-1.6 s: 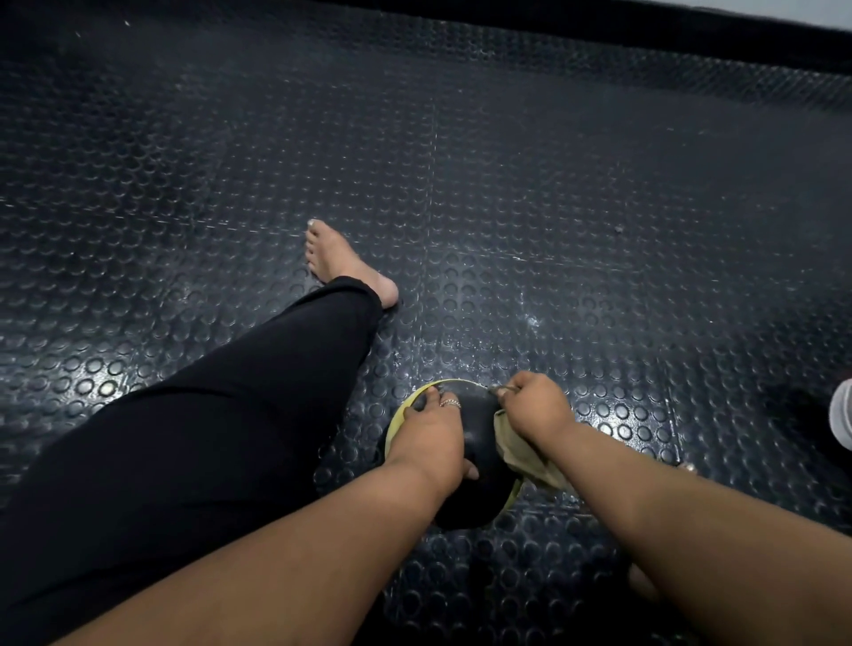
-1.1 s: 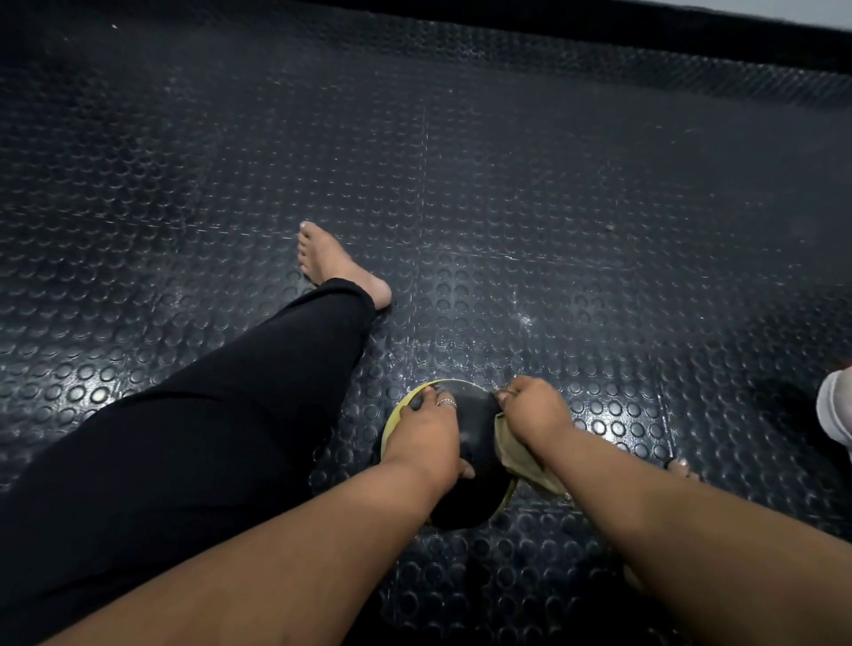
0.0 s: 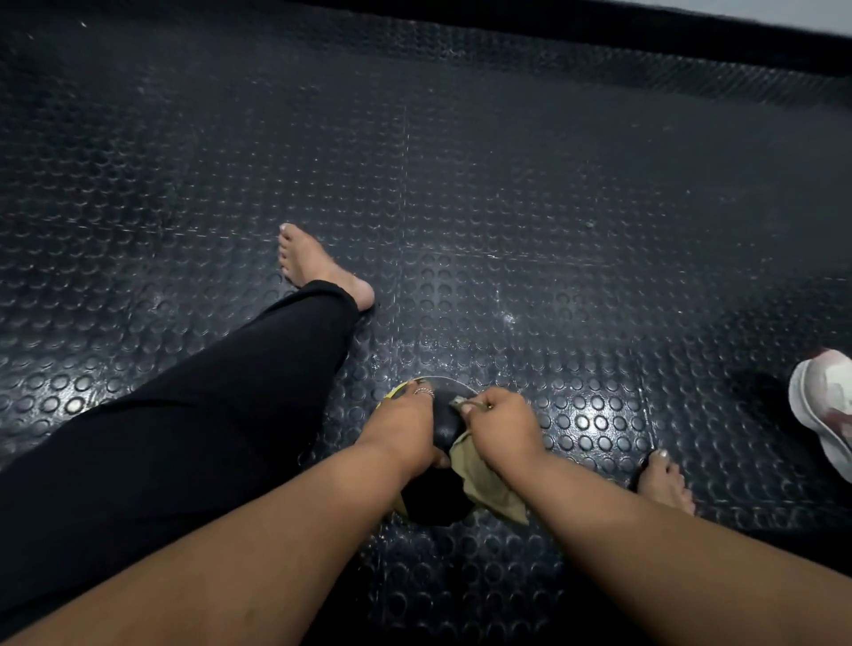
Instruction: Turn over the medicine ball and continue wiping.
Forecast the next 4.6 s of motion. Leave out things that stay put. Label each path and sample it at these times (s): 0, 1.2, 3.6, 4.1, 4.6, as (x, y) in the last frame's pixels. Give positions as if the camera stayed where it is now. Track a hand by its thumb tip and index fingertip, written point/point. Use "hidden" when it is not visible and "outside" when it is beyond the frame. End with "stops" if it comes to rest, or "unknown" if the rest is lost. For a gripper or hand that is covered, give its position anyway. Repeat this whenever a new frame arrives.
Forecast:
olive wiping cloth: (485, 481) (511, 449) (520, 469) (494, 480) (496, 470)
left hand: (443, 457)/(428, 398) (427, 469)/(423, 386) unknown
right hand: (469, 403)/(473, 417) (501, 421)/(501, 419) (493, 409)/(490, 408) (463, 432)/(450, 407) (474, 405)/(476, 416)

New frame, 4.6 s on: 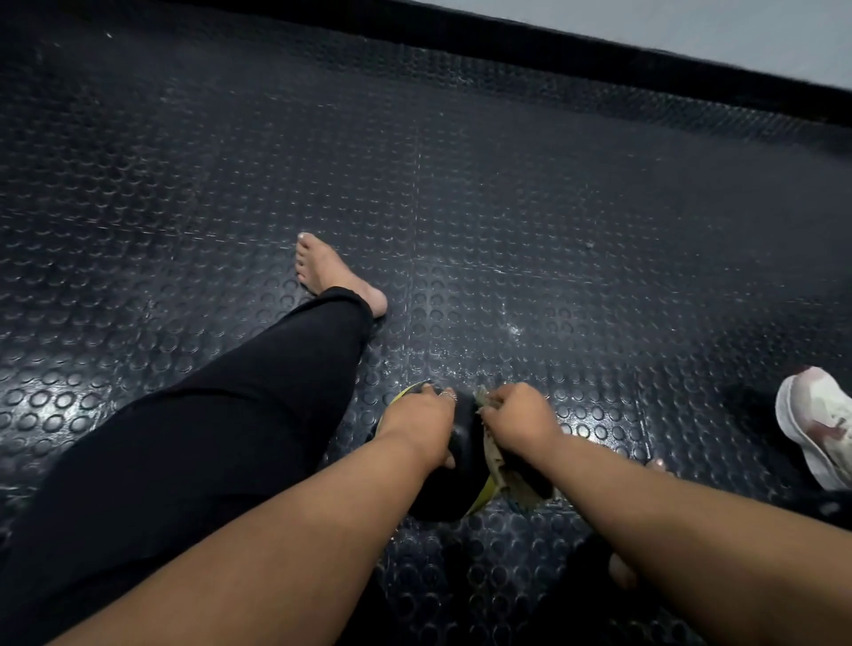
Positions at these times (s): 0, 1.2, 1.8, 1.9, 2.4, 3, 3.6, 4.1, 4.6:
black and yellow medicine ball: (446, 453) (460, 454) (463, 439) (461, 438) (454, 432) stops
olive wiping cloth: (510, 470) (520, 493) (540, 487) (530, 489) (502, 469) (528, 463) (529, 411) (527, 426) (521, 416)
left hand: (379, 320)/(362, 303) (442, 469)/(445, 412) (465, 407)/(449, 378) (482, 447)/(455, 376) (471, 456)/(441, 368) (471, 447)/(436, 365) stops
right hand: (489, 409)/(490, 419) (498, 426)/(497, 424) (506, 437)/(512, 427) (498, 448)/(501, 430) (496, 401)/(485, 390) (494, 417)/(480, 406) (496, 373)/(471, 373) (496, 378)/(474, 377) (493, 368)/(476, 374)

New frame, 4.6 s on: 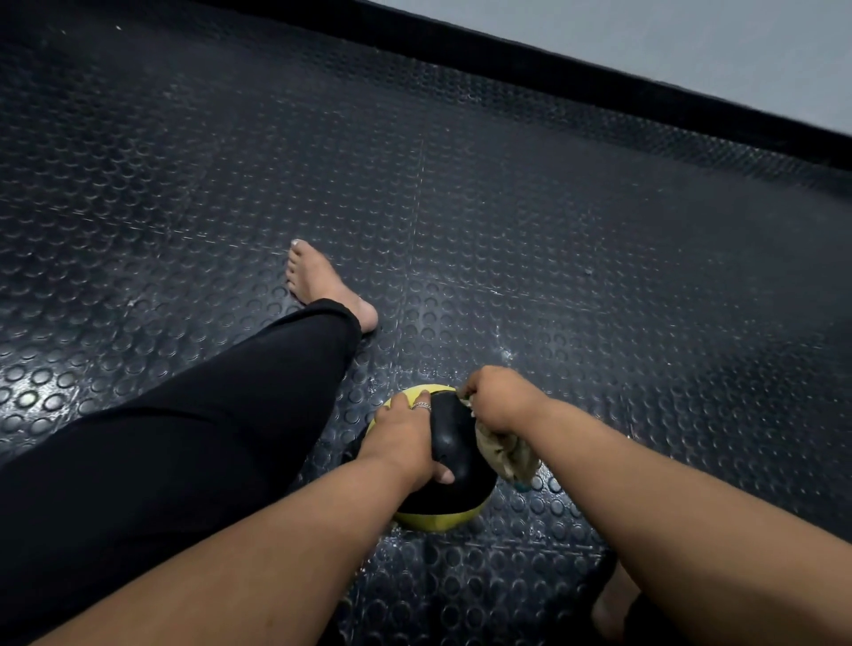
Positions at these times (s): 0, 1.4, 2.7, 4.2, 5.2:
olive wiping cloth: (507, 450) (517, 486) (518, 445) (516, 455) (492, 460)
right hand: (481, 397)/(463, 401) (477, 429)/(469, 440) (492, 385)/(481, 386) (495, 404)/(475, 390) (476, 408)/(470, 410)

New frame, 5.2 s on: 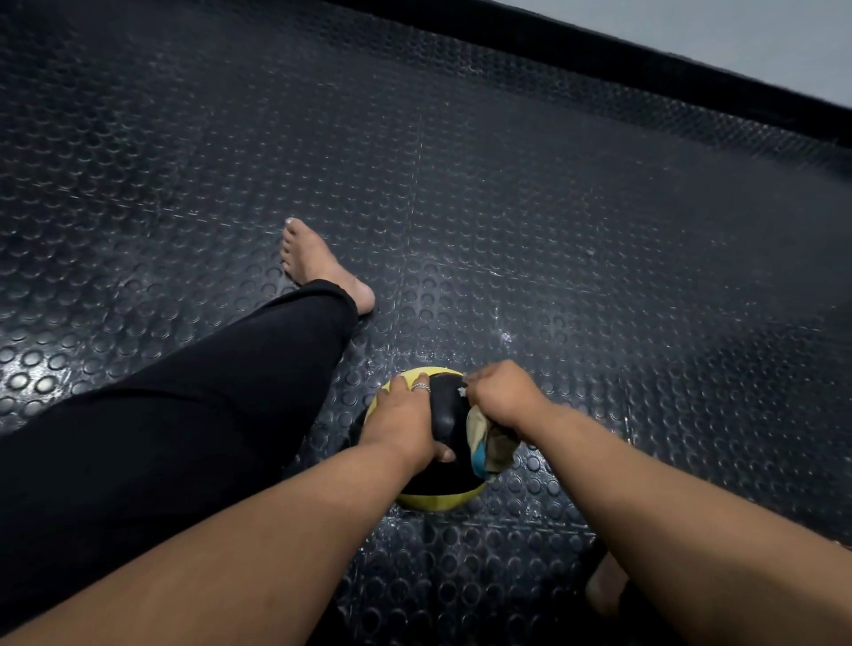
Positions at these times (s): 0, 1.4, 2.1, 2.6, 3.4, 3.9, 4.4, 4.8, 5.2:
olive wiping cloth: (490, 442) (504, 482) (520, 439) (490, 442) (493, 444) (500, 434) (528, 425) (538, 440) (515, 437)
left hand: (451, 456)/(420, 374) (445, 421)/(406, 370) (467, 437)/(435, 379) (466, 435)/(438, 385) (463, 436)/(438, 383) (465, 448)/(438, 391) (468, 444)/(437, 388) (466, 433)/(436, 384) (464, 432)/(436, 381)
right hand: (474, 391)/(468, 392) (498, 436)/(487, 391) (486, 383)/(469, 362) (469, 384)/(455, 376) (469, 388)/(447, 376) (480, 381)/(462, 378) (491, 378)/(475, 375) (494, 393)/(471, 393) (481, 387)/(466, 389)

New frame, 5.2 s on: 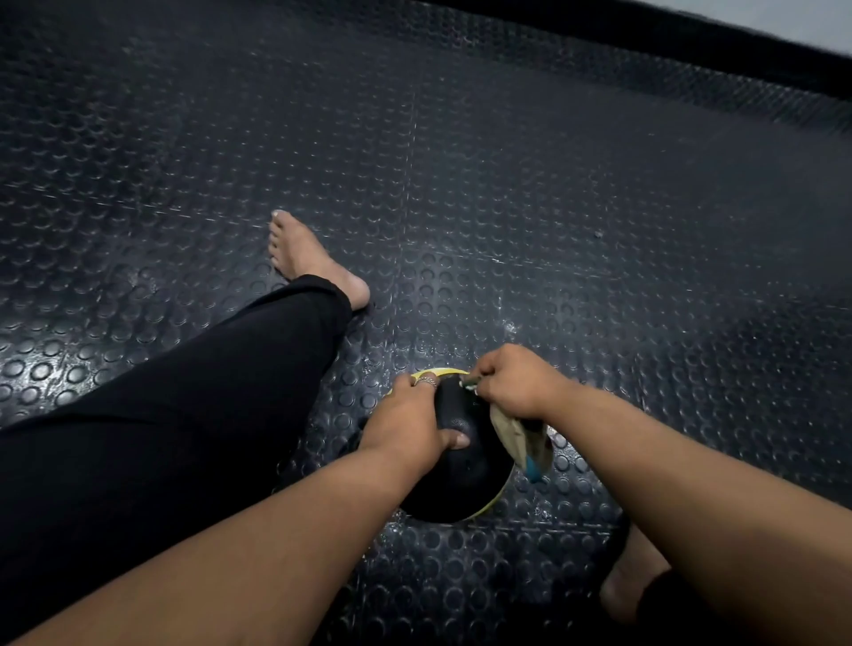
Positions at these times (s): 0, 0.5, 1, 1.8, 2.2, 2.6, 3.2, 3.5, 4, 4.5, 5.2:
black and yellow medicine ball: (443, 446) (443, 450) (443, 451) (455, 444) (465, 448) (469, 445) (477, 444) (478, 445) (477, 444) (479, 433) (480, 442)
olive wiping cloth: (522, 441) (525, 460) (516, 462) (517, 467) (536, 455) (545, 475) (527, 455) (502, 409) (553, 457) (525, 447) (536, 463)
left hand: (466, 437)/(435, 382) (468, 444)/(436, 387) (467, 445)/(435, 390) (467, 452)/(436, 375) (489, 467)/(449, 373) (493, 461)/(452, 369) (505, 455)/(464, 375) (501, 454)/(462, 377) (505, 460)/(461, 383) (512, 430)/(474, 382) (510, 450)/(469, 389)
right hand: (484, 388)/(468, 389) (484, 400)/(473, 401) (479, 405)/(458, 392) (495, 415)/(474, 391) (493, 380)/(491, 375) (510, 391)/(502, 388) (509, 375)/(508, 362) (498, 402)/(498, 391) (530, 385)/(516, 378) (508, 374)/(497, 371) (528, 381)/(527, 387)

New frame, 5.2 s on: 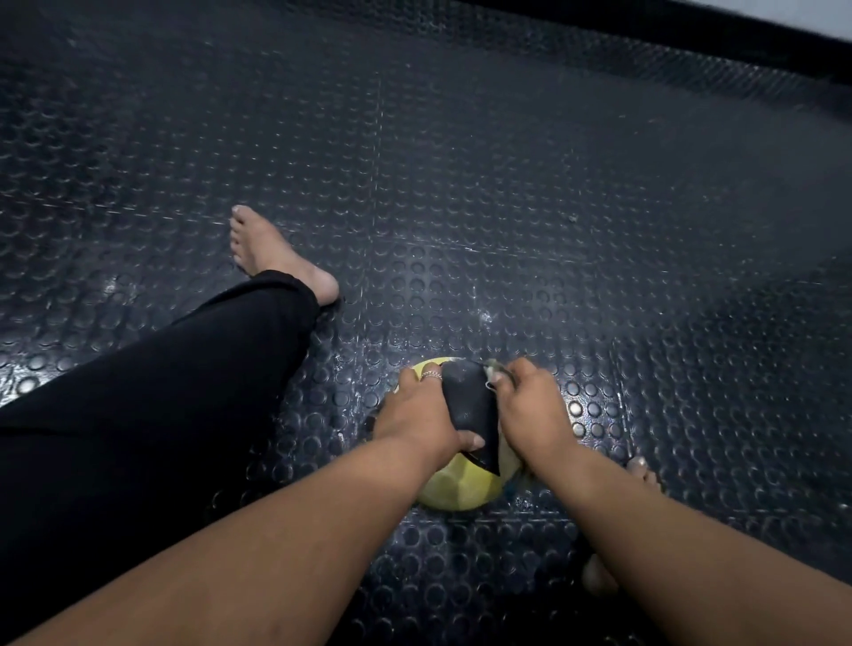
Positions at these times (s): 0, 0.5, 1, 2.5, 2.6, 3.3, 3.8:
black and yellow medicine ball: (451, 434) (448, 436) (442, 433) (435, 436) (436, 438) (432, 436) (437, 445)
olive wiping cloth: (510, 453) (495, 484) (468, 442) (500, 471) (485, 486) (519, 451) (509, 444)
left hand: (481, 441)/(439, 381) (464, 428)/(435, 380) (464, 431)/(430, 374) (455, 438)/(426, 374) (456, 441)/(428, 379) (438, 449)/(407, 368) (474, 459)/(425, 377)
right hand: (499, 369)/(500, 376) (460, 398)/(452, 390) (456, 405)/(442, 398) (484, 388)/(479, 385) (465, 400)/(461, 391) (516, 397)/(518, 391) (500, 382)/(489, 382)

